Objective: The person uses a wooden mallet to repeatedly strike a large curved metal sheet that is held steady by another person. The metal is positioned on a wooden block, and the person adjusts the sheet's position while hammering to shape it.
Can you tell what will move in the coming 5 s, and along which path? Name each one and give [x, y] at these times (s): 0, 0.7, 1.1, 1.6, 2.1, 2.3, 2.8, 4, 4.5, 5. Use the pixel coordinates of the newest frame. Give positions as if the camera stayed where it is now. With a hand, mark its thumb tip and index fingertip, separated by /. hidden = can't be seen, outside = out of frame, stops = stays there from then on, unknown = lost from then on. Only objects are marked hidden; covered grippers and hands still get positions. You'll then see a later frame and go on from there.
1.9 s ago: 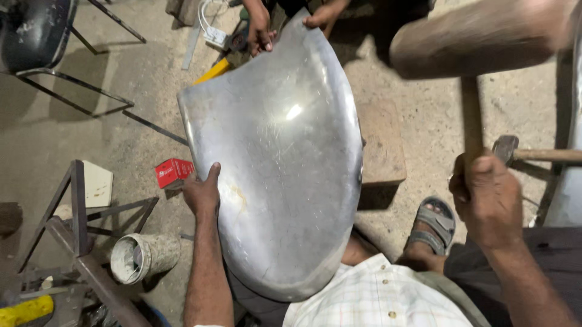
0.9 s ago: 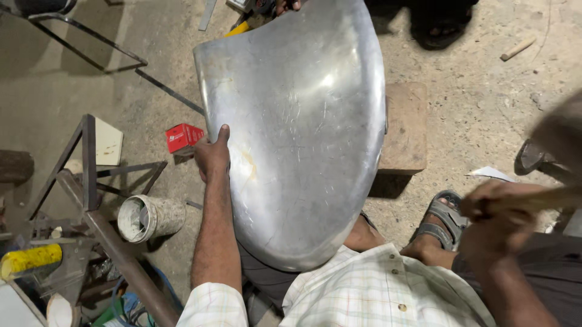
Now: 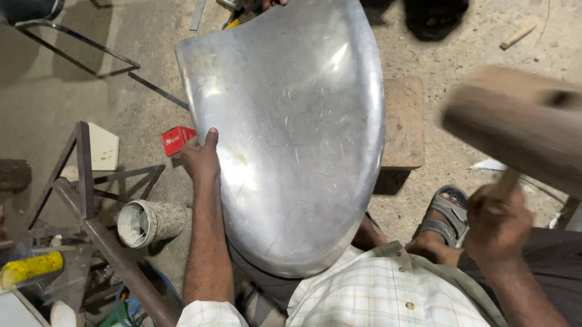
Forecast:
wooden mallet: [526, 132] [505, 82] [492, 48] [530, 96] [405, 101] [519, 29] [568, 13] [502, 10] outside [549, 129]
large curved metal sheet: [291, 134] [290, 133] [285, 137] [287, 140] [288, 143] [288, 147] [286, 147] [285, 150] [285, 149] [278, 150]
left hand: [215, 130]/[213, 138] [217, 138]/[213, 143] [213, 139]/[207, 138] [215, 146]/[200, 147] [222, 149]/[203, 146] [221, 150]/[204, 147] [219, 146]/[203, 145] [215, 153]/[201, 151] [215, 150]/[201, 154] [208, 153]/[196, 159]
right hand: [493, 190]/[476, 202] [528, 177]/[506, 186] [474, 163]/[464, 173] [467, 165]/[459, 166] [451, 175]/[455, 188] [517, 180]/[503, 189] [489, 163]/[482, 165] [500, 165]/[474, 170] [535, 180]/[502, 179] [459, 172]/[446, 182]

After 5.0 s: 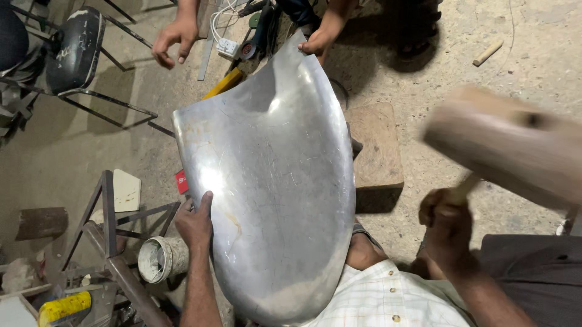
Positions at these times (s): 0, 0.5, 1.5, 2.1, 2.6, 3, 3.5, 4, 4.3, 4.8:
wooden mallet: [500, 150] [413, 121] [451, 112] [423, 147] [436, 107] [451, 57] [405, 131] [340, 142] [383, 96] [339, 122]
large curved metal sheet: [273, 184] [275, 184] [275, 172] [279, 172] [271, 180] [268, 185] [271, 183] [270, 189] [273, 186] [267, 189]
left hand: [210, 193]/[200, 198] [208, 189]/[200, 195] [201, 178]/[203, 194] [206, 178]/[203, 186] [205, 188]/[201, 190] [202, 191]/[200, 193] [201, 191]/[198, 194] [206, 189]/[198, 197] [208, 191]/[199, 200] [202, 190]/[195, 198]
right hand: [427, 195]/[421, 205] [426, 192]/[417, 207] [446, 203]/[432, 216] [429, 216]/[429, 228] [468, 208]/[460, 207] [464, 198]/[468, 204] [399, 193]/[420, 192] [399, 190]/[424, 190] [382, 182]/[401, 177] [388, 186]/[409, 188]

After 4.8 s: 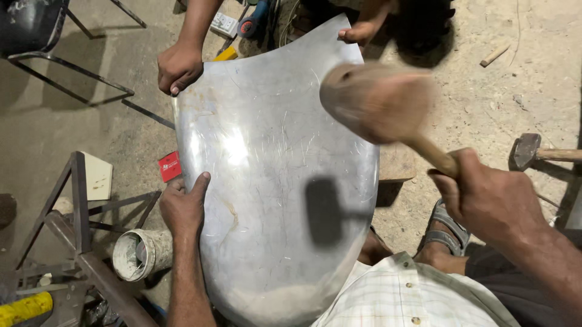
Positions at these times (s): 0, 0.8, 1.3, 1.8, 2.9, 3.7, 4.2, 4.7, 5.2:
wooden mallet: [380, 106] [472, 143] [537, 169] [446, 138] [438, 46] [454, 88] [513, 104] [535, 135] hidden
large curved metal sheet: [277, 177] [280, 175] [270, 174] [272, 176] [280, 172] [267, 177] [259, 175] [265, 176] [277, 175]
left hand: [206, 175]/[195, 185] [205, 173]/[191, 185] [198, 170]/[184, 184] [200, 172]/[186, 185] [200, 169]/[190, 182] [198, 170]/[179, 180] [191, 168]/[169, 180] [193, 171]/[170, 181] [192, 172]/[176, 186]
right hand: [435, 177]/[454, 180] [502, 206]/[473, 203] [466, 199]/[452, 194] [447, 202]/[434, 206] [469, 156]/[471, 164] [470, 195]/[449, 204] [472, 197]/[453, 205] [464, 204]/[447, 205] [465, 190]/[460, 190]

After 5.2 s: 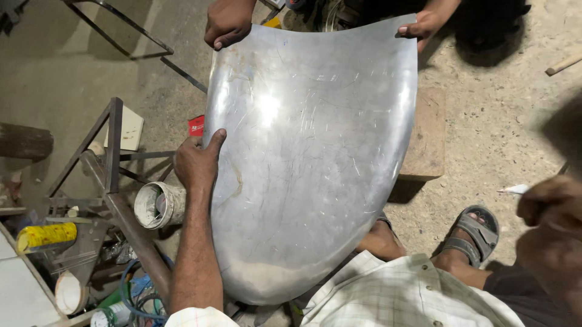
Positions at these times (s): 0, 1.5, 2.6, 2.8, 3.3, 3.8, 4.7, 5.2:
wooden mallet: hidden [394, 89] [396, 161] [430, 145] [517, 104] [550, 94] [515, 78] [560, 38]
large curved metal sheet: [305, 153] [304, 158] [299, 161] [296, 161] [294, 163] [292, 164] [304, 156] [298, 155]
left hand: [224, 134]/[206, 146] [221, 136]/[211, 150] [223, 128]/[208, 139] [236, 117]/[214, 127] [232, 125]/[209, 133] [229, 122]/[202, 135] [229, 115]/[207, 128] [229, 109]/[208, 127]
right hand: [511, 197]/[502, 197] [480, 182]/[500, 181] [461, 229]/[476, 230] [448, 223]/[444, 220] [510, 205]/[492, 214] [519, 201]/[499, 208] [512, 182]/[490, 190] [558, 167]/[532, 179]

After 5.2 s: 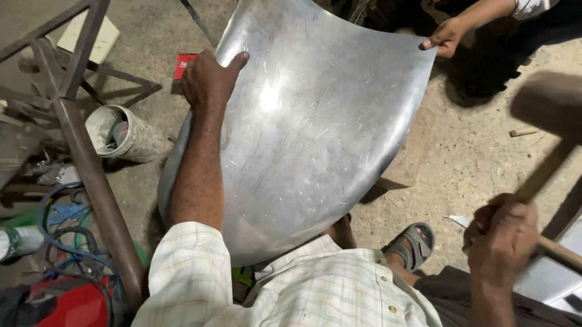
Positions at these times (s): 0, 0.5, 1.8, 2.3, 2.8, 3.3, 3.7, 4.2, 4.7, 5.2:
wooden mallet: [557, 111] outside [453, 142] [433, 144] [427, 114] [479, 155] [512, 155] [522, 161] [494, 131] [389, 104]
large curved metal sheet: [296, 132] [290, 130] [281, 132] [276, 132] [269, 131] [283, 141] [294, 139] [291, 139] [289, 145] [288, 146]
left hand: [246, 60]/[215, 70] [251, 61]/[219, 71] [235, 61]/[205, 66] [224, 65]/[197, 74] [223, 73]/[188, 76] [225, 83]/[199, 90] [229, 94]/[200, 101] [227, 92]/[200, 100] [226, 98]/[199, 104] [227, 99]/[201, 106]
right hand: [515, 210]/[490, 214] [561, 200]/[529, 202] [453, 204]/[454, 209] [446, 190]/[445, 196] [432, 190]/[429, 200] [437, 205]/[420, 210] [476, 221]/[452, 219] [459, 193]/[455, 201] [463, 182]/[465, 183] [459, 164]/[470, 171]

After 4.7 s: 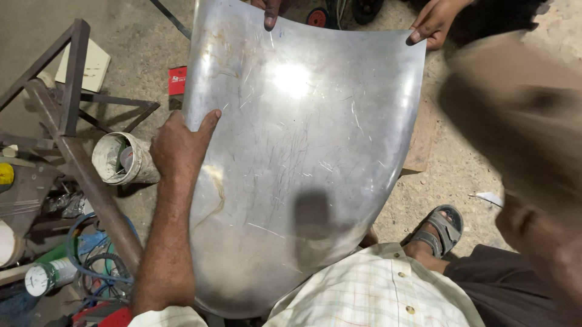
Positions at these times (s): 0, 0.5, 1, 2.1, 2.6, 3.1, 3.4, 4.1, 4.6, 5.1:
wooden mallet: [523, 114] [396, 97] [411, 77] [543, 89] [389, 93] [477, 106] [575, 195] [543, 91] [551, 114] [513, 148]
large curved metal sheet: [293, 154] [292, 156] [287, 151] [293, 142] [289, 151] [279, 150] [280, 151] [272, 152] [264, 156] [288, 151]
left hand: [219, 117]/[193, 127] [219, 118]/[195, 128] [216, 103]/[195, 121] [216, 97]/[198, 111] [216, 99]/[188, 83] [207, 99]/[180, 78] [207, 103]/[180, 84] [199, 111]/[169, 97] [187, 107]/[168, 124] [203, 106]/[176, 119]
right hand: [492, 176]/[495, 175] [485, 156]/[499, 161] [489, 152]/[509, 156] [488, 182]/[506, 177] [460, 171]/[481, 174] [474, 197]/[456, 206] [493, 215]/[475, 207] [510, 197]/[477, 200] [494, 200]/[477, 202] [470, 193]/[455, 198]

